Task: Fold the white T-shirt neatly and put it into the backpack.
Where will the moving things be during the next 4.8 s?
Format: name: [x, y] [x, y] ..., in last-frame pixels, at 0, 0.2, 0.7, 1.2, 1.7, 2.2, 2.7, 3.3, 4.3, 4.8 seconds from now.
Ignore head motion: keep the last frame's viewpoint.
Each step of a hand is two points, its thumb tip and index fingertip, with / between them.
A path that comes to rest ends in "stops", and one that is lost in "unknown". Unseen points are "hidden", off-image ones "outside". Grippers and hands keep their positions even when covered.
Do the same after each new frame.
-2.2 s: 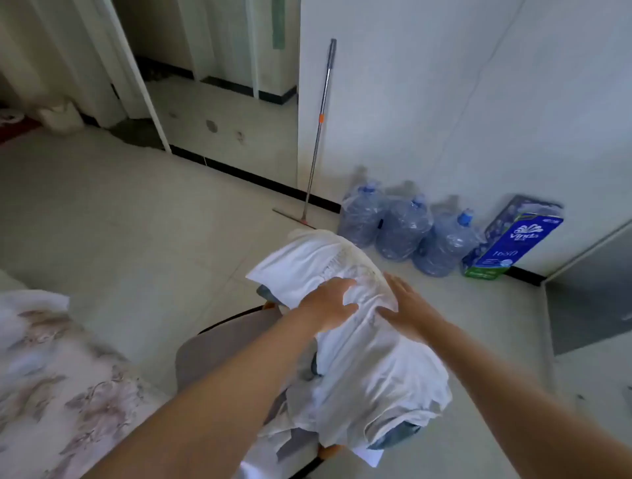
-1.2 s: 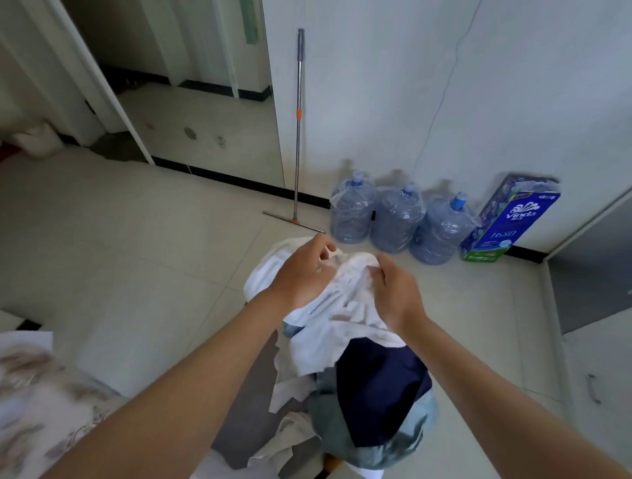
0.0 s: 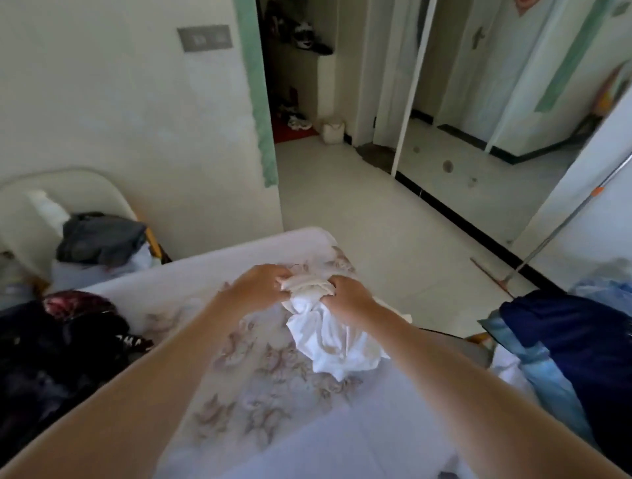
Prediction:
white T-shirt: [331, 331] [310, 345] [309, 339] [264, 359] [262, 416] [238, 400] [251, 413] [252, 373] [270, 350] [254, 343]
left hand: [288, 297]/[292, 283] [254, 335]/[258, 312] [279, 379]/[291, 348] [199, 370]/[215, 373] [185, 402]/[200, 369] [187, 416]/[181, 436] [194, 430]/[193, 393] [204, 301]/[217, 300] [206, 332]/[200, 337] [164, 294]/[168, 288]
right hand: [324, 297]/[325, 295] [274, 343]/[279, 328] [319, 355]/[310, 333] [255, 350]/[263, 357] [262, 374]/[257, 358] [241, 433]/[257, 419] [227, 389]/[226, 366] [256, 327]/[267, 326] [252, 301]/[242, 293] [225, 273]/[222, 270]

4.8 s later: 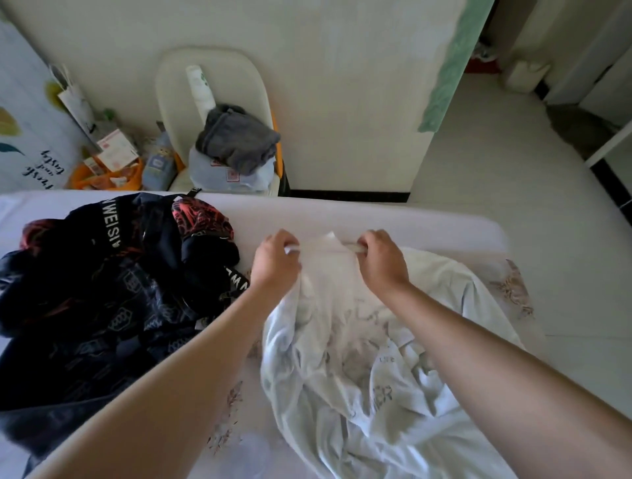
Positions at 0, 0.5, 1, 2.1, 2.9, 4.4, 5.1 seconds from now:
white T-shirt: [375, 365] [370, 334] [357, 349] [350, 391] outside [394, 400] [375, 402]
left hand: [289, 251]/[296, 245] [349, 412]/[343, 385] [270, 375]/[280, 354] outside/[309, 443] outside [397, 331]/[403, 305] [292, 327]/[301, 318]
right hand: [365, 251]/[362, 243] [364, 381]/[361, 345] [376, 419]/[364, 379] outside/[361, 458] outside [467, 353]/[465, 324] [335, 311]/[306, 292]

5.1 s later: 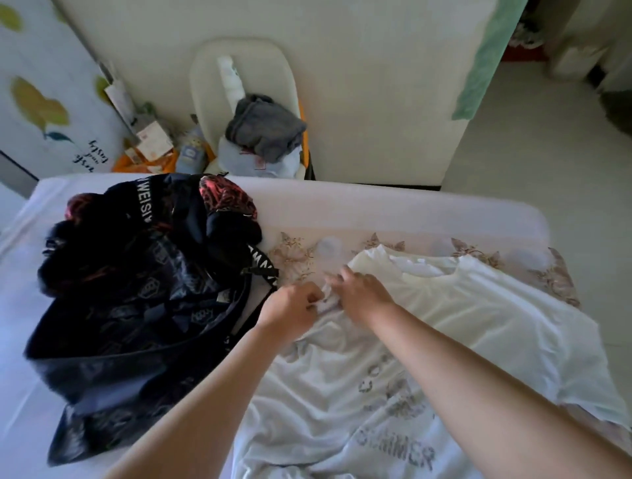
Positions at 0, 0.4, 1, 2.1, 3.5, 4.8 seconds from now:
white T-shirt: [395, 385] [411, 394] [417, 404] [401, 359] [400, 437] [414, 386]
left hand: [311, 304]/[320, 296] [313, 340]/[315, 337] [344, 352]/[347, 352] [340, 309]/[331, 270] outside [396, 446]/[402, 430]
right hand: [355, 291]/[326, 271] [403, 326]/[382, 302] [395, 356]/[389, 346] [405, 283]/[414, 251] outside [478, 429]/[489, 430]

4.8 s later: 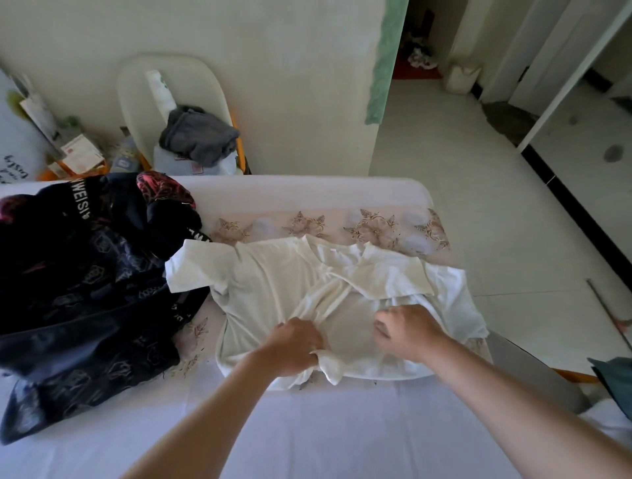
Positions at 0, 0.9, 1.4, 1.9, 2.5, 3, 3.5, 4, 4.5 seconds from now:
white T-shirt: [331, 311] [327, 305] [328, 311] [322, 331] [337, 328] [333, 330] [324, 328] [328, 333] [334, 333]
left hand: [320, 355]/[326, 346] [237, 319]/[239, 306] [190, 333]/[202, 340] [208, 358]/[212, 342] [268, 284]/[283, 271] [306, 292]/[310, 277] [391, 387]/[393, 349] [391, 373]/[402, 358] [347, 327]/[353, 310]
right hand: [374, 328]/[385, 330] [313, 307]/[304, 282] [302, 357]/[304, 358] [314, 353]/[310, 352] [393, 259]/[391, 255] [408, 280]/[411, 261] [438, 322]/[438, 325] [461, 379]/[452, 343] [435, 334]/[432, 332]

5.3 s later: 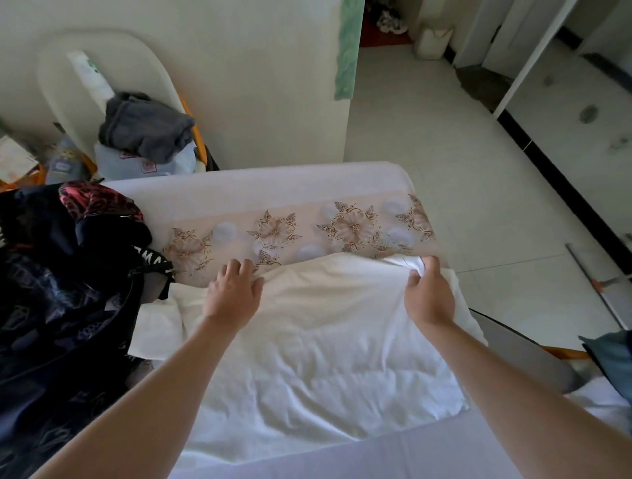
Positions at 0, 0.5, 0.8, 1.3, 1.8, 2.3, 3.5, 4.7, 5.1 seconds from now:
white T-shirt: [311, 351] [314, 349] [312, 350] [304, 361] [311, 363] [320, 355] [307, 363] [306, 357] [310, 354]
left hand: [256, 284]/[246, 277] [295, 280]/[300, 268] [297, 338]/[289, 305] [379, 439]/[387, 377] [384, 399]/[378, 367] [457, 305]/[468, 282] [387, 315]/[401, 295] [396, 288]/[388, 279] [420, 271]/[428, 260]
right hand: [418, 274]/[424, 262] [414, 309]/[417, 269] [425, 351]/[439, 323] [476, 375]/[478, 364] [448, 390]/[436, 373] [479, 341]/[486, 346] [418, 369]/[424, 344] [426, 348]/[436, 347] [462, 351]/[463, 340]

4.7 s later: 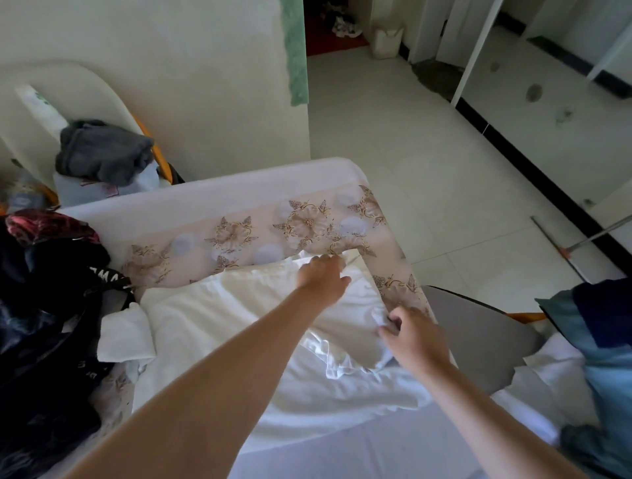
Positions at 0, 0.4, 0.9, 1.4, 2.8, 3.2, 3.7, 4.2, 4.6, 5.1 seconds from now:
white T-shirt: [267, 351] [271, 347] [271, 348] [266, 337] [240, 368] [233, 353] [212, 357] [219, 361] [259, 383] [255, 386]
left hand: [346, 273]/[340, 266] [368, 254]/[374, 243] [299, 305]/[326, 290] [375, 279]/[402, 278] [241, 302]/[249, 280] [227, 310]/[219, 283] [231, 375]/[232, 385] [264, 409]/[252, 362] [240, 400]/[255, 369] [132, 386]/[144, 369]
right hand: [380, 327]/[390, 324] [416, 325]/[416, 314] [345, 378]/[356, 320] [396, 348]/[408, 330] [283, 324]/[273, 292] [280, 304]/[277, 274] [279, 377]/[275, 342] [287, 408]/[281, 362] [301, 376]/[307, 365] [169, 404]/[172, 371]

